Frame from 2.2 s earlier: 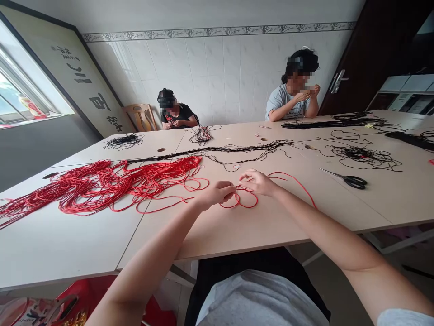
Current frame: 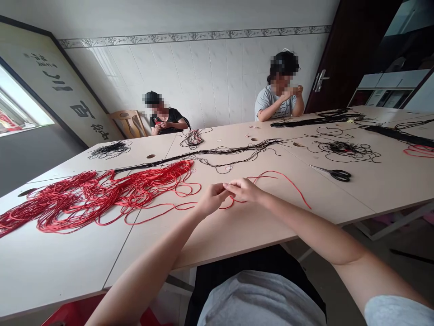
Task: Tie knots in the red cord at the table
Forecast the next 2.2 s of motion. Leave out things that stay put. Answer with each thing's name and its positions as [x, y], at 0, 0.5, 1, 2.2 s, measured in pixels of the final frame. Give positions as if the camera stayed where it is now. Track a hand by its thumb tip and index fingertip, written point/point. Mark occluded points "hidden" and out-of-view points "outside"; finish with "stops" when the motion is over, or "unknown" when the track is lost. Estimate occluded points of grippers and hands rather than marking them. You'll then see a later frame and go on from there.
single red cord: [233, 197] [241, 183] [244, 176] [236, 192]
left hand: [234, 189]/[231, 198] [218, 191]/[215, 197] [150, 160]/[155, 170] [182, 172]/[227, 181]
right hand: [224, 187]/[231, 196] [239, 177]/[245, 185] [245, 173]/[249, 179] [238, 188]/[240, 195]

